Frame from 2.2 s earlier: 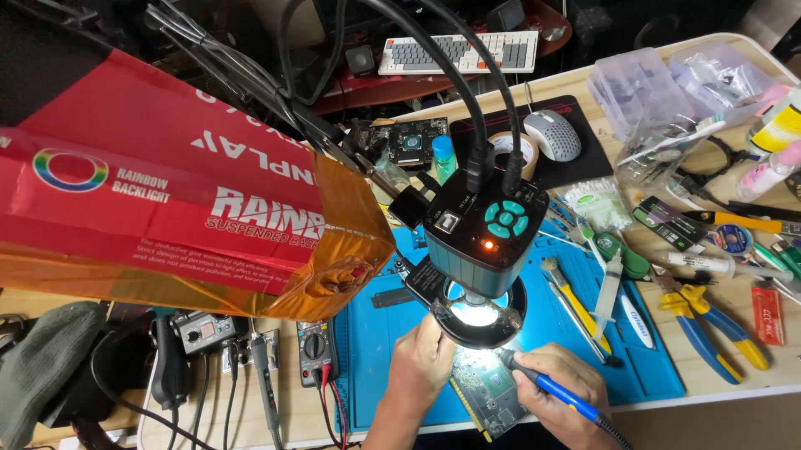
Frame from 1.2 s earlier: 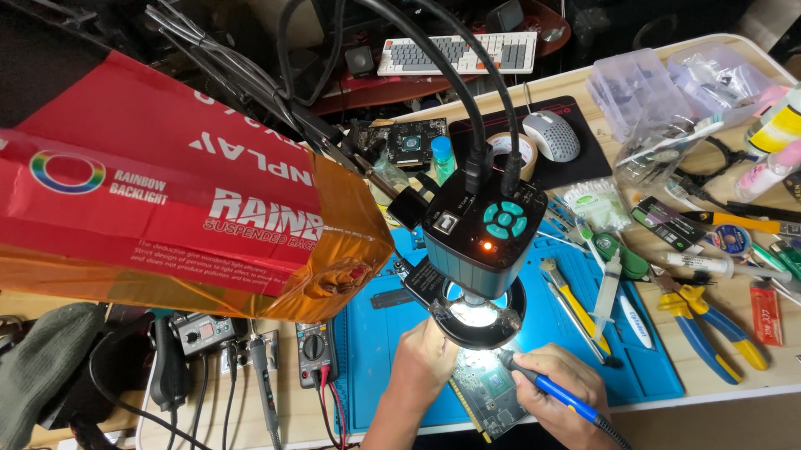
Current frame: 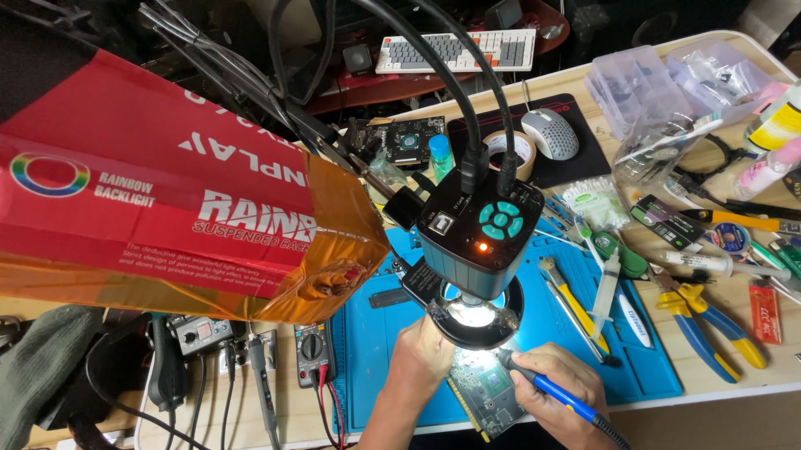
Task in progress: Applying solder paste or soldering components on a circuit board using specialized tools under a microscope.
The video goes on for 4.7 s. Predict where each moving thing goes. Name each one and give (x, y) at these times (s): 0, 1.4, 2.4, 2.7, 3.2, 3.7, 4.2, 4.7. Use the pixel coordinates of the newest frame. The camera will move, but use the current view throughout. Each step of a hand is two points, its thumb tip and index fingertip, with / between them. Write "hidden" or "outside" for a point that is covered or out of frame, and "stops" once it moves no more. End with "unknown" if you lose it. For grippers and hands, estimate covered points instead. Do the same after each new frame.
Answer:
left hand: (444, 327)/(438, 344) (439, 325)/(430, 342) (439, 335)/(438, 334) (439, 335)/(438, 333) (439, 335)/(438, 333) (439, 336)/(438, 332) (437, 335)/(440, 326) (445, 334)/(441, 339)

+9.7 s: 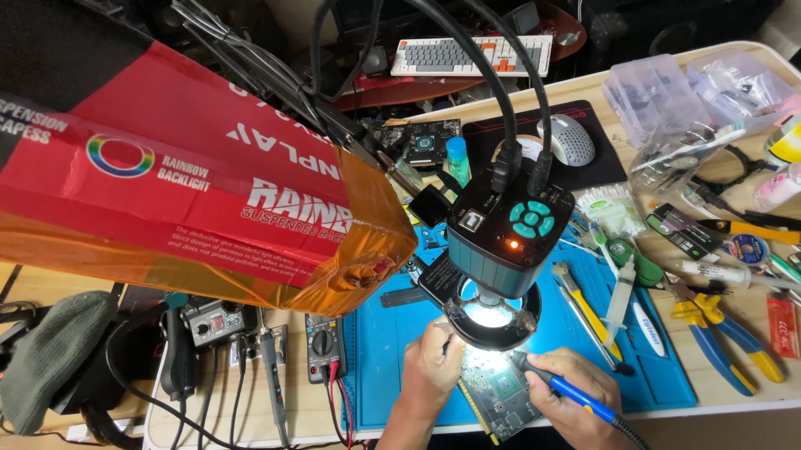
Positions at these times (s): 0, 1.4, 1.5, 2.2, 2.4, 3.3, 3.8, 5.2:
blue-handled soldering iron: (572, 391) (573, 392) (573, 392) (573, 393) (575, 394) (572, 391) (576, 395) (603, 375)
right hand: (526, 374)/(530, 360) (525, 373)/(530, 360) (526, 373)/(530, 361) (527, 373)/(530, 361) (528, 374)/(531, 362) (526, 373)/(530, 359) (532, 374)/(536, 362) (558, 351)/(561, 334)

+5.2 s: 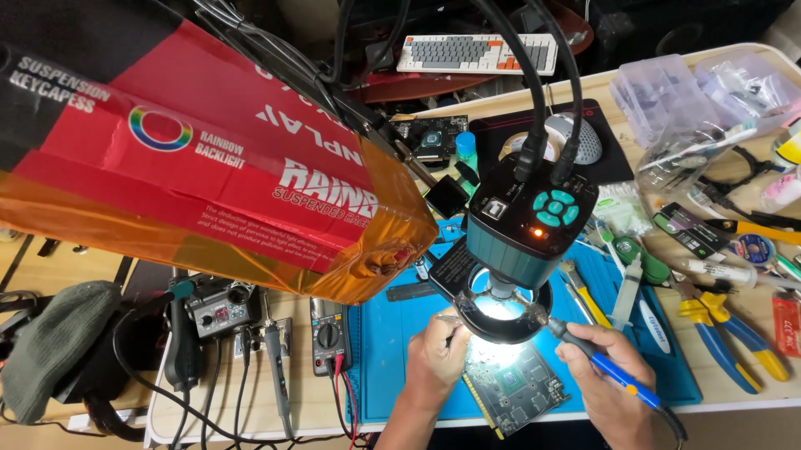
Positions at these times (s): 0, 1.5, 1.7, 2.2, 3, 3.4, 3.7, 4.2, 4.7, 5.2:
right hand: (566, 345)/(569, 328) (561, 353)/(567, 333) (560, 353)/(565, 332) (560, 353)/(563, 333) (559, 347)/(556, 337) (559, 350)/(554, 339) (558, 352)/(552, 339) (557, 355)/(550, 343) stops

